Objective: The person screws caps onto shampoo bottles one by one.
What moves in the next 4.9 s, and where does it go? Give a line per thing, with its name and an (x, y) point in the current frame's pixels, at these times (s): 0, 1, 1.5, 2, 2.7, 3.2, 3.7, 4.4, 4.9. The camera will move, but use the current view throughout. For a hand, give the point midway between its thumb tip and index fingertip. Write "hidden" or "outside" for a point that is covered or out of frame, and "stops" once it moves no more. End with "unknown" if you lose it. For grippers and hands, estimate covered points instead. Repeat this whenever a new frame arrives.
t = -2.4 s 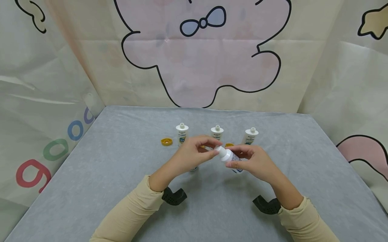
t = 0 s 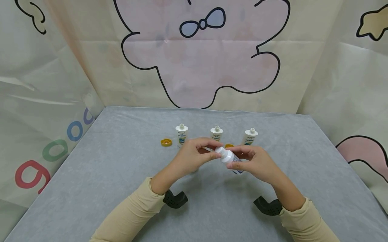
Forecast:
small round white bottle: (234, 162) (234, 163) (233, 163) (233, 164) (233, 163) (234, 163) (234, 164) (236, 171) (235, 166)
left hand: (226, 153) (225, 153) (225, 153) (225, 154) (226, 155) (226, 154) (226, 157) (227, 161) (234, 156)

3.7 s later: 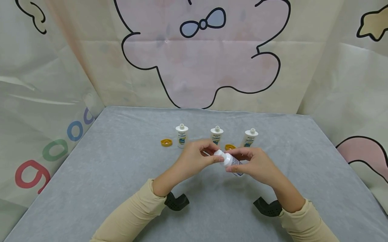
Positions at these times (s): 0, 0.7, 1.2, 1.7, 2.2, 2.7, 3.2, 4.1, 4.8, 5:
small round white bottle: (234, 164) (236, 172) (236, 165) (236, 161) (235, 165) (236, 165) (233, 163) stops
small white screw cap: (219, 155) (221, 159) (227, 155) (235, 150) (236, 155) stops
left hand: (226, 158) (227, 162) (234, 156) (241, 152) (243, 156) (241, 155) (197, 134) (168, 133) (170, 141) (170, 141)
right hand: (229, 162) (231, 167) (232, 163) (236, 160) (236, 164) (235, 162) (233, 142) (190, 134) (183, 136) (183, 136)

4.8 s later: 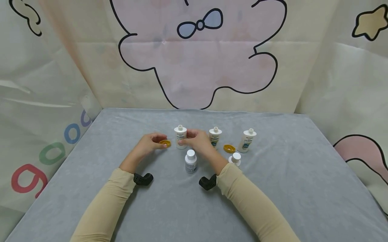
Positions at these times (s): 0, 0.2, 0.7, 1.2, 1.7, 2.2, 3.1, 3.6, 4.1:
white oval shampoo bottle: (181, 137) (181, 137) (183, 134) (202, 133) (213, 146) (214, 147) (214, 148) (216, 153) (217, 155)
yellow oval cap: (165, 143) (165, 143) (166, 132) (178, 128) (193, 135) (198, 135) (197, 133) (200, 137) (201, 140)
left hand: (169, 142) (169, 143) (170, 132) (182, 128) (196, 136) (201, 136) (200, 134) (203, 136) (205, 140)
right hand: (182, 137) (181, 137) (185, 132) (203, 133) (214, 145) (215, 144) (214, 146) (213, 150) (212, 152)

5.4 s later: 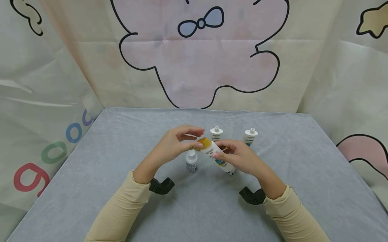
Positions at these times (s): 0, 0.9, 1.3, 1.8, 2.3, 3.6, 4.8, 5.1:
left hand: (207, 139) (205, 139) (208, 144) (207, 143) (206, 143) (207, 146) stops

